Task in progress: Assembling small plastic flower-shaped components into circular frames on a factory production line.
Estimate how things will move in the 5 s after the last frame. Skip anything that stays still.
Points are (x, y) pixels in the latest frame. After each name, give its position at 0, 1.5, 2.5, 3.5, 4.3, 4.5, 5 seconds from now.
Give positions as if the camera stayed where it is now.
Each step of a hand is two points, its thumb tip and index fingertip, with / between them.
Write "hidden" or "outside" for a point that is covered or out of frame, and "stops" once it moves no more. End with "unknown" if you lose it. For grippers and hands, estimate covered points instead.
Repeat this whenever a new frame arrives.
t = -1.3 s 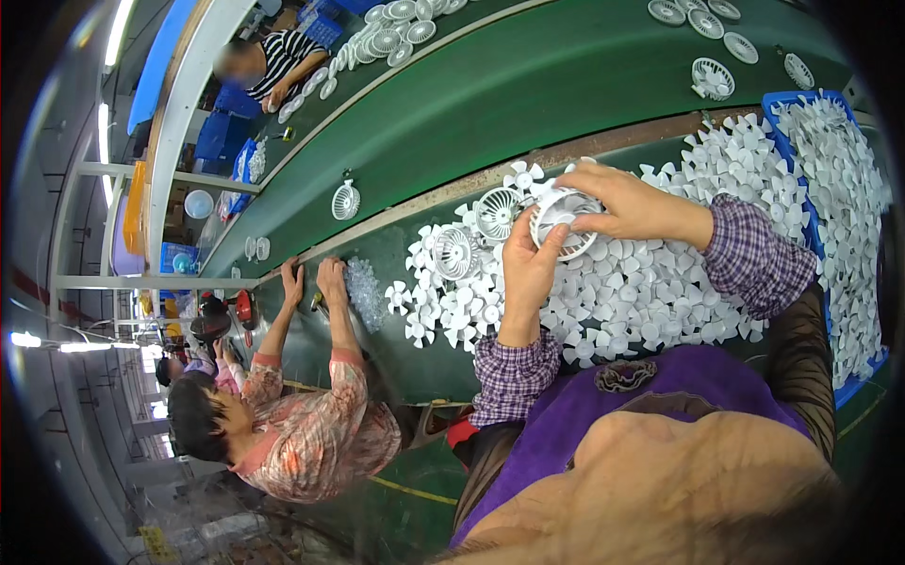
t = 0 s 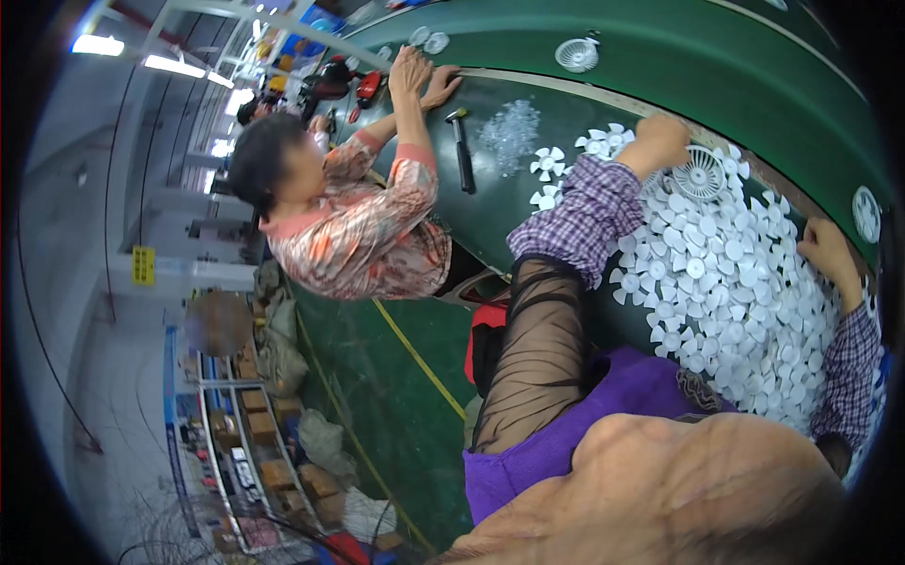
white round fan grille: (696, 172) (674, 205) (719, 241) (713, 232) (719, 221) (704, 201) (726, 192)
white flower-shaped fan blade: hidden hidden hidden hidden (806, 227) (774, 209) (730, 196)
left hand: (683, 157)/(680, 147) (684, 206)/(685, 191) (731, 250)/(735, 225) (714, 217)/(720, 210) (717, 211)/(721, 202) (710, 204)/(716, 188) (744, 219)/(742, 197)
right hand: (806, 247)/(815, 242) (770, 234)/(780, 222) (798, 236)/(797, 223) (808, 235)/(808, 208) (814, 243)/(820, 216) (792, 233)/(800, 199) (754, 240)/(762, 215)

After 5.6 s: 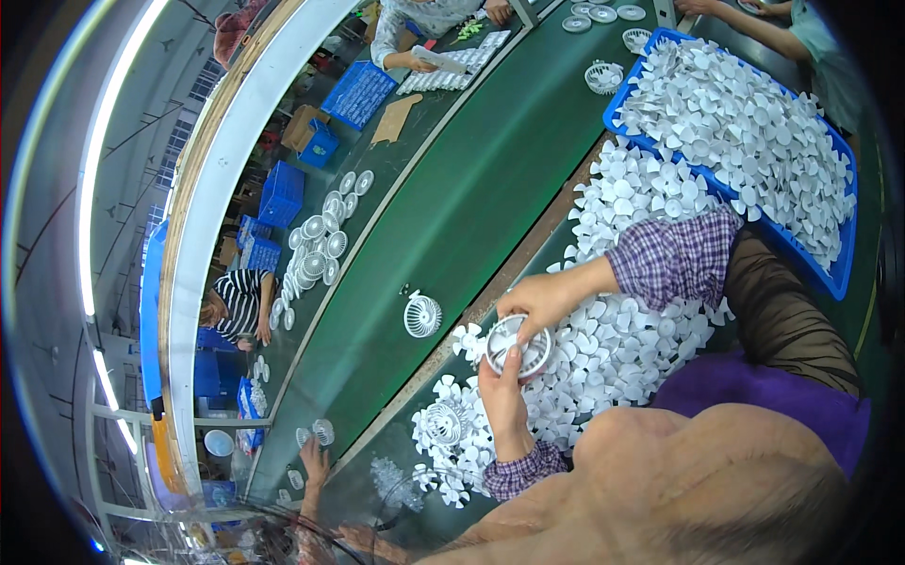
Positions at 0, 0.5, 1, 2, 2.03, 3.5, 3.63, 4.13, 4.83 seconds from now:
white round fan grille: (518, 346) (555, 134) stops
white round fan grille: (421, 315) (421, 315) (435, 297) (514, 372) (514, 372) (501, 364) (495, 359) (476, 356) (498, 353)
white flower-shaped fan blade: (518, 346) (555, 132) stops
white flower-shaped fan blade: hidden hidden hidden hidden hidden (541, 268) (541, 269) (528, 274) (499, 345)
left hand: (513, 349)/(509, 337) (423, 322)/(414, 320) (429, 305)/(428, 304) (500, 374)/(505, 363) (502, 376)/(507, 366) (495, 373)/(499, 357) (498, 371)/(496, 355) (485, 365)/(480, 351) (507, 348)/(492, 337)
right hand: (523, 339)/(511, 318) (540, 271)/(548, 260) (546, 277)/(546, 266) (575, 280)/(560, 270) (576, 281)/(562, 271) (560, 259)/(552, 257) (564, 259)/(552, 258) (554, 272)/(539, 262) (518, 343)/(498, 327)

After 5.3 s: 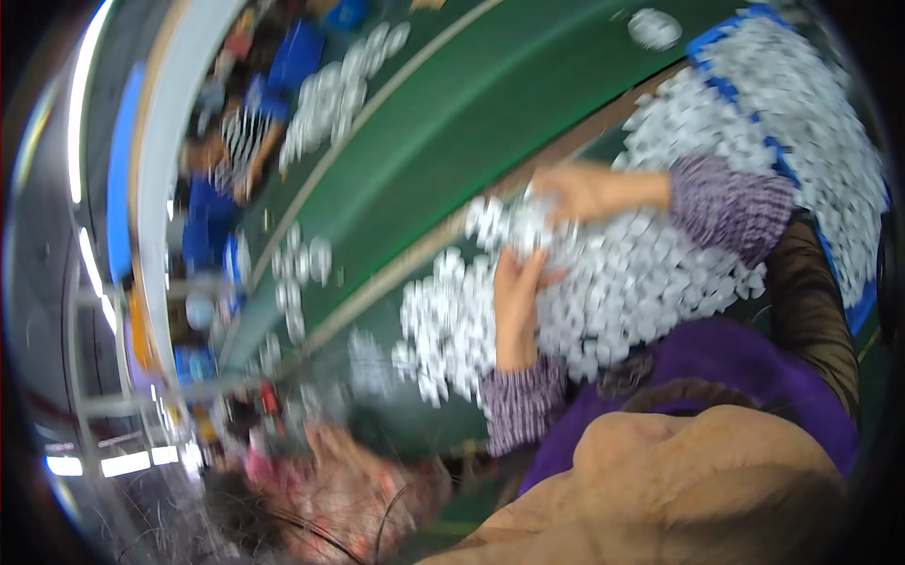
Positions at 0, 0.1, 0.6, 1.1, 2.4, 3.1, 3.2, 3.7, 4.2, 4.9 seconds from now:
white round fan grille: (534, 226) (520, 171) (551, 100) stops
white round fan grille: (440, 308) (440, 308) (440, 308) (441, 313) (441, 295) (512, 254) (522, 254) (490, 239) (500, 252) (527, 126)
white flower-shaped fan blade: (534, 226) (545, 150) (606, 56) stops
white flower-shaped fan blade: hidden hidden (545, 202) (553, 188) (553, 161) (518, 249) (528, 249) (499, 237) (502, 250) (528, 128)
left hand: (539, 252)/(535, 236) (538, 259)/(539, 244) (432, 325)/(427, 335) (438, 319)/(430, 320) (462, 300)/(454, 271) (523, 250)/(512, 234) (531, 253)/(519, 234) (515, 239)/(499, 226) (502, 255)/(491, 242) (503, 237)/(503, 228)
right hand: (550, 224)/(537, 196) (558, 149)/(555, 128) (567, 190)/(553, 185) (563, 181)/(563, 179) (573, 163)/(558, 147) (538, 237)/(513, 204) (543, 246)/(521, 217) (527, 247)/(509, 228) (523, 258)/(504, 241) (547, 135)/(564, 127)

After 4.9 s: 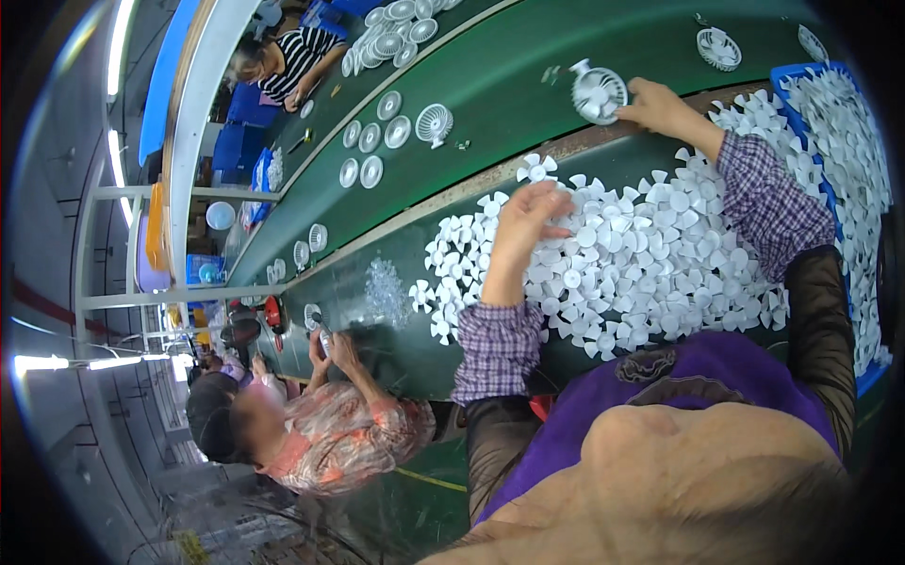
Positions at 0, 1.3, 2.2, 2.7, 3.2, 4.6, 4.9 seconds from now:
white round fan grille: (600, 95) hidden (678, 12) stops
white round fan grille: (434, 124) (478, 245) (585, 184) (601, 220) hidden (643, 72) (643, 72)
white flower-shaped fan blade: (600, 97) hidden (678, 12) stops
white flower-shaped fan blade: hidden (645, 187) (582, 181) (588, 217) hidden (644, 72) (644, 72)
left hand: (555, 193)/(554, 186) (468, 263)/(469, 236) (591, 195)/(583, 178) (580, 218)/(571, 194) (423, 336)/(430, 331) (699, 369)/(697, 371) (695, 365)/(690, 364)
right hand: (617, 109)/(634, 106) (682, 207)/(662, 199) (603, 206)/(602, 193) (592, 221)/(582, 186) (659, 115)/(657, 93) unknown

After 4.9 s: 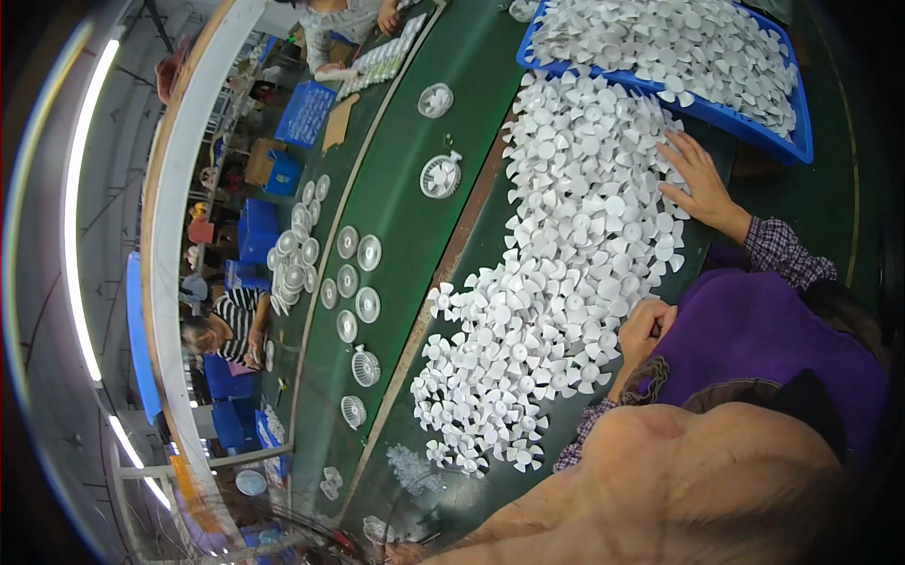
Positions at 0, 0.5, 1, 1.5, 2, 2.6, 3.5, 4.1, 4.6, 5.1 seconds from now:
white round fan grille: (365, 367) (365, 367) (365, 367) (377, 341) (387, 388) (459, 398) (459, 418) (442, 375) (479, 362) (456, 371)
white round fan grille: (352, 411) (352, 411) (352, 411) (352, 411) (361, 396) (425, 393) (442, 417) stops
left hand: (671, 308)/(666, 312) (678, 295)/(669, 299) (534, 367)/(538, 356) (379, 349)/(381, 357) (382, 402)/(384, 412) (443, 407)/(439, 414) (443, 432)/(443, 435) (443, 379)/(445, 368) (522, 333)/(504, 312) (499, 354)/(498, 341)
right hand: (667, 188)/(662, 146) (673, 164)/(662, 138) (668, 148)/(660, 145) (613, 198)/(611, 201) (576, 248)/(585, 242) (538, 91)/(529, 86) (531, 125)/(515, 133) (538, 148)/(526, 159) (514, 171)/(511, 167) (504, 191)/(497, 189)

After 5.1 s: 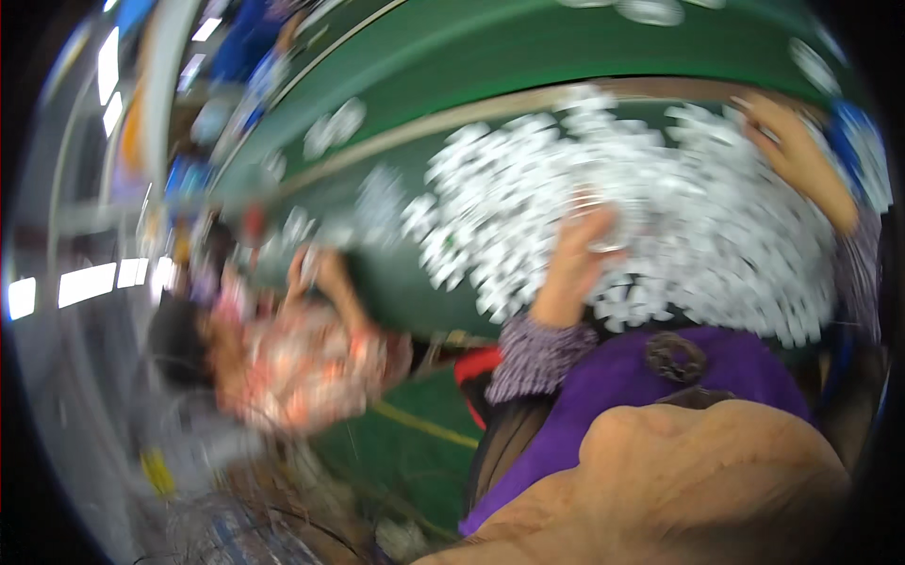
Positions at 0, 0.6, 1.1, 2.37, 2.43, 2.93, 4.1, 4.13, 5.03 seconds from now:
white round fan grille: (600, 223) (580, 182) (610, 162) (657, 153) (653, 154) (650, 191) (704, 23) stops
white round fan grille: (468, 200) (468, 200) (468, 200) (468, 200) (468, 200) (468, 200) (457, 211) (463, 215) (570, 139)
white flower-shaped fan blade: hidden (686, 126) (686, 126) (667, 154) (662, 155) (652, 188) (704, 22) stops
white flower-shaped fan blade: (581, 108) (581, 108) (581, 108) (581, 108) (581, 108) (581, 108) (592, 83) (599, 80) (629, 97)
left hand: (599, 218)/(603, 203) (584, 167)/(580, 150) (607, 153)/(604, 138) (665, 156)/(651, 137) (661, 158)/(648, 141) (652, 194)/(644, 171) (464, 224)/(457, 207) (470, 227)/(459, 205) (568, 169)/(564, 140)
right hand: (749, 131)/(746, 122) (733, 161)/(732, 144) (731, 167)/(720, 151) (681, 167)/(672, 138) (681, 166)/(674, 137) (670, 196)/(664, 162) (607, 94)/(594, 79) (612, 90)/(598, 75) (641, 115)/(629, 86)

